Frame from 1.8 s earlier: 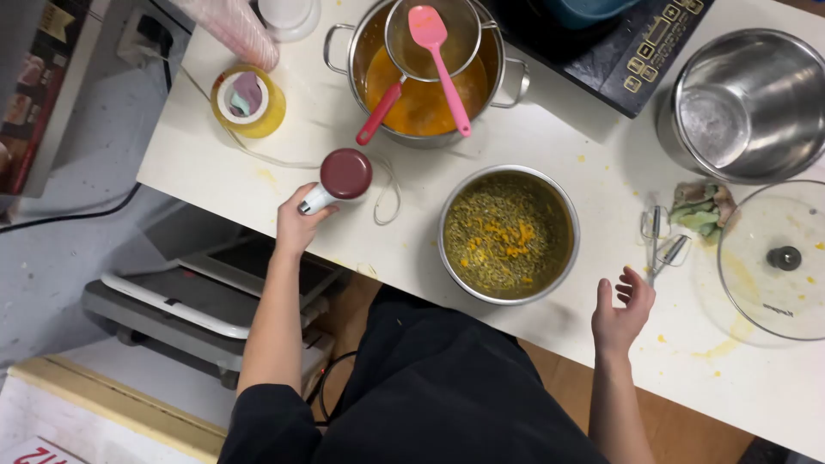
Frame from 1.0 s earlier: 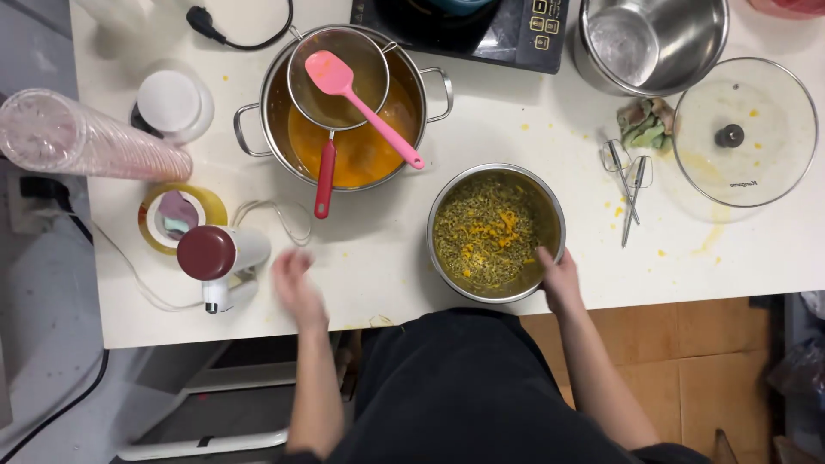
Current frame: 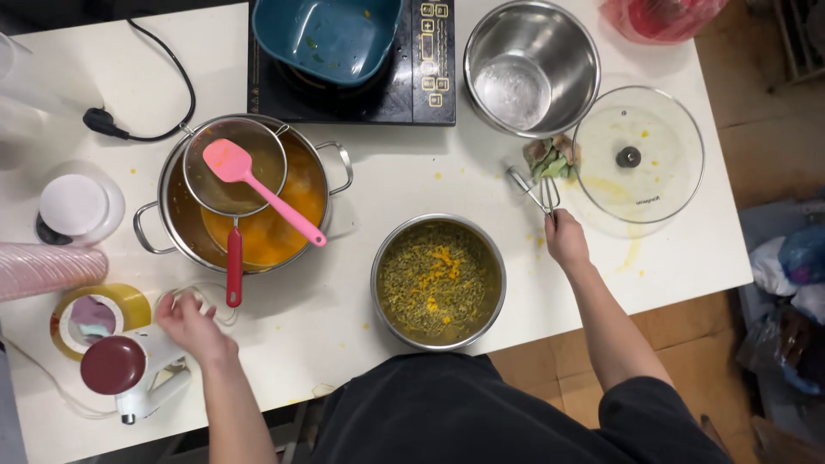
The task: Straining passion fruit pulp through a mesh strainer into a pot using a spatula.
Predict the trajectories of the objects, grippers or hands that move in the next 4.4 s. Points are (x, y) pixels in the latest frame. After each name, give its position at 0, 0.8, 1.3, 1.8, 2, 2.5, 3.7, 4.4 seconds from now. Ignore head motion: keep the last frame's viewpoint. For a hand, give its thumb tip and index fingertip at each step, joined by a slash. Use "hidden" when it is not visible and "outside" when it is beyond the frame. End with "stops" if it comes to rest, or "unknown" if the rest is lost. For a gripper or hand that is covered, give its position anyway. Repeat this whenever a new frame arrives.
pair of metal mixer beaters: (541, 196) (408, 38) (319, 70) (276, 43) (276, 43) (276, 43) hidden hidden
pink silicone spatula: (256, 186) (256, 186) (256, 186) (232, 185) (246, 162) (357, 115) (374, 182) (396, 199)
two-handled steel pot of orange juice: (245, 195) (245, 195) (245, 195) (245, 195) (245, 195) (233, 196) (298, 284) (300, 282)
mesh strainer with red handle: (235, 166) (235, 166) (235, 166) (235, 166) (235, 166) (235, 166) (235, 166) (276, 287)
left hand: (187, 295)/(172, 295) (224, 347)/(215, 343) (267, 353)/(257, 348) (147, 223)/(86, 228) (148, 201)/(88, 198) (137, 208)/(113, 215) (229, 332)/(204, 323) (312, 377)/(320, 398)
right hand: (551, 221)/(556, 221) (456, 63)/(452, 69) (355, 64)/(367, 49) (264, 224)/(265, 185) (284, 194)/(290, 185) (338, 167)/(342, 168) (367, 233)/(370, 235) (386, 252)/(388, 244)

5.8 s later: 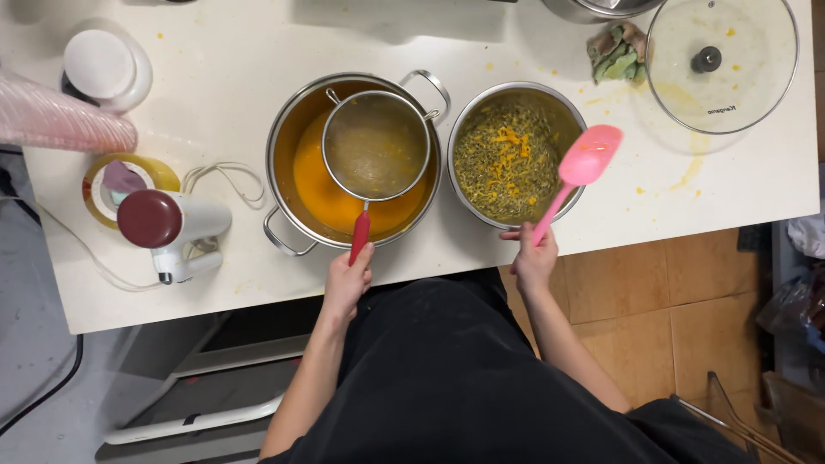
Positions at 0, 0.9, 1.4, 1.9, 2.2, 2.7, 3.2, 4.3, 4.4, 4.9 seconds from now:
pink silicone spatula: (567, 189) (524, 141) (525, 146) (547, 140) (580, 157) (527, 190) (553, 188) (594, 160) (565, 149) (634, 198)
mesh strainer with red handle: (375, 146) (371, 119) (365, 112) (354, 116) (362, 128) (371, 127) (368, 120) (520, 123) (537, 120) (535, 110)
left hand: (370, 245)/(367, 265) (366, 238)/(364, 261) (361, 234)/(361, 258) (353, 237)/(356, 261) (340, 240)/(349, 266) (343, 230)/(352, 257) (339, 223)/(346, 251) (450, 205)/(441, 233) (461, 203)/(448, 231) (460, 198)/(451, 226)
right hand: (525, 222)/(522, 228) (570, 179)/(557, 155) (571, 181)/(550, 160) (586, 167)/(599, 188) (610, 183)/(611, 183) (561, 212)/(552, 207) (580, 218)/(568, 210) (627, 210)/(617, 198) (603, 206)/(605, 187) (658, 253)/(656, 238)

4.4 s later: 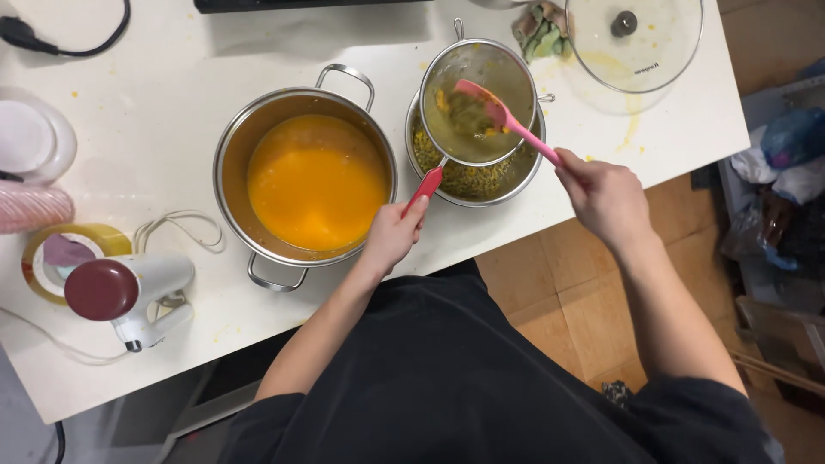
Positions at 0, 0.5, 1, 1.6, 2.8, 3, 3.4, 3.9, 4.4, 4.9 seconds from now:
pink silicone spatula: (512, 124) (590, 157) (507, 163) (539, 151) (577, 118) (533, 144) (522, 159) (571, 138) (557, 71) (482, 109)
mesh strainer with red handle: (477, 102) (472, 93) (481, 76) (462, 55) (469, 75) (468, 77) (450, 80) (449, 82) (505, 74) (442, 79)
left hand: (424, 199)/(419, 229) (423, 194)/(421, 223) (449, 190)/(448, 222) (445, 177)/(452, 208) (452, 190)/(458, 220) (453, 192)/(458, 222) (441, 194)/(450, 221) (439, 196)/(446, 224) (474, 188)/(478, 217) (433, 206)/(441, 235)
right hand: (560, 171)/(558, 152) (624, 204)/(619, 190) (543, 168)/(535, 167) (588, 157)/(568, 158) (626, 133)/(617, 126) (572, 148)/(563, 148) (568, 159)/(552, 158) (623, 153)/(600, 150) (630, 98)/(615, 83) (545, 129)/(530, 112)

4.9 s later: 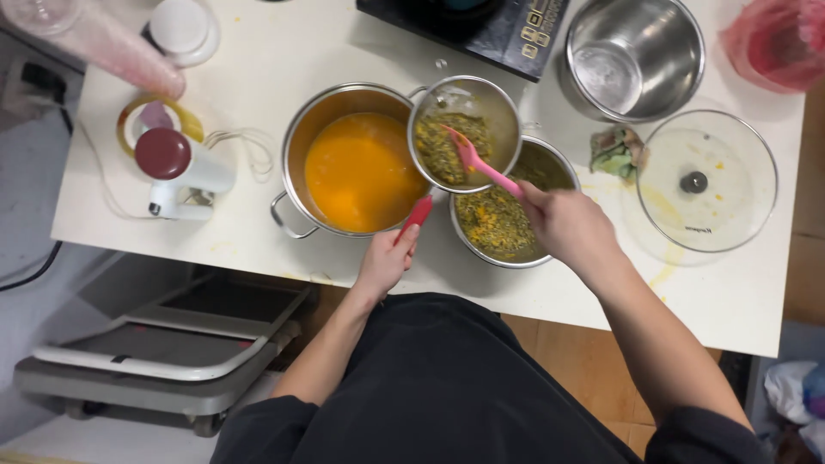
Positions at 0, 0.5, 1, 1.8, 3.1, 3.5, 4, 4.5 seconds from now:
pink silicone spatula: (481, 166) (340, 153) (305, 127) (329, 112) (323, 111) (349, 134) (389, 150) (404, 171)
mesh strainer with red handle: (464, 134) (322, 134) (270, 114) (278, 102) (290, 106) (308, 123) (307, 122) (290, 127)
left hand: (414, 226)/(410, 254) (288, 228)/(290, 256) (235, 204)/(236, 237) (243, 194)/(245, 225) (257, 196)/(258, 226) (282, 199)/(282, 228) (281, 201)/(282, 229) (255, 216)/(258, 241)
right hand: (522, 202)/(518, 187) (390, 174)/(387, 167) (346, 131)/(359, 124) (374, 129)/(384, 120) (359, 128)/(371, 119) (388, 153)/(394, 152) (417, 183)/(421, 181) (435, 196)/(441, 189)

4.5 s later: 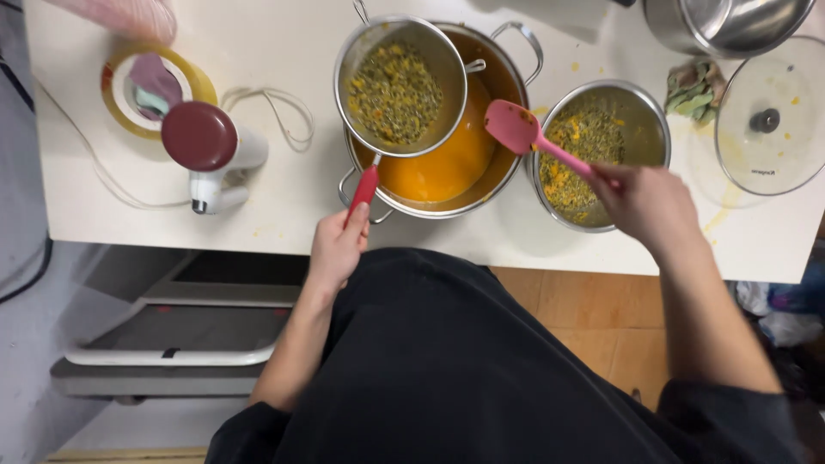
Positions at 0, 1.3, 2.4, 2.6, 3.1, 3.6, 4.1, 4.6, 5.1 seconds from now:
pink silicone spatula: (543, 144) (703, 152) (622, 210) (627, 210) (519, 137) (506, 113) (501, 127) (489, 128) (486, 129)
mesh strainer with red handle: (400, 86) (400, 91) (412, 96) (411, 97) (402, 96) (394, 99) (391, 101) (389, 103) (388, 108)
right hand: (593, 179)/(592, 168) (708, 215)/(701, 201) (629, 261)/(635, 248) (633, 256)/(628, 245) (564, 167)/(564, 160) (565, 108)/(570, 109) (546, 109)/(555, 114) (526, 110)/(540, 101) (519, 106)/(526, 94)

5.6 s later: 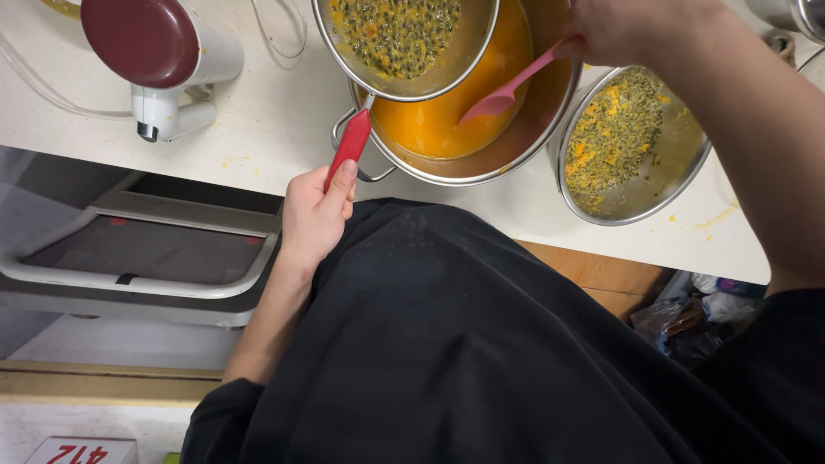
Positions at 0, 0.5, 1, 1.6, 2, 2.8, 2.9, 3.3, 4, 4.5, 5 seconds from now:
pink silicone spatula: (516, 84) (510, 98) (501, 108) (472, 107) (471, 116) (502, 124) (505, 121) (515, 111) (570, 103) (573, 120) (478, 119)
right hand: (554, 56)/(561, 40) (558, 63)/(564, 56) (542, 78)/(549, 68) (504, 71)/(515, 58) (508, 85)/(525, 75) (564, 89)/(566, 83) (579, 85)/(576, 80) (594, 78)/(596, 71) (665, 86)/(664, 72) (652, 140)/(663, 129) (540, 118)/(557, 116)

